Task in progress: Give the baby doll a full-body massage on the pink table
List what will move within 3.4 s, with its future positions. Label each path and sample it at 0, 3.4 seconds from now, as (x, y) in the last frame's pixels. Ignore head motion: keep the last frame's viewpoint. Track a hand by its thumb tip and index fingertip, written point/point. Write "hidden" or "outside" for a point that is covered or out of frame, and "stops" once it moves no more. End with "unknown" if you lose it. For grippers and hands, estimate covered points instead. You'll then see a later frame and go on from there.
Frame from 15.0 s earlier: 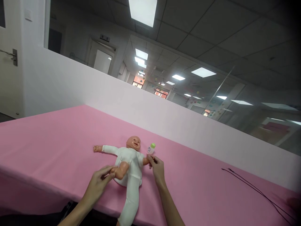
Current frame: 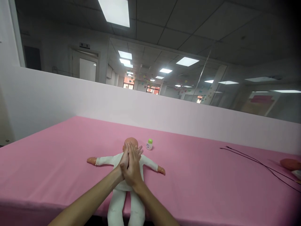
left hand: (131, 147)/(138, 142) (120, 185)/(126, 190)
right hand: (121, 157)/(128, 143) (136, 188)/(129, 190)

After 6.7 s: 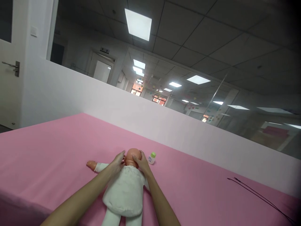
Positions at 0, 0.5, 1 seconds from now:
right hand: (134, 154)/(139, 150) (137, 159)/(142, 155) (135, 168)/(142, 162)

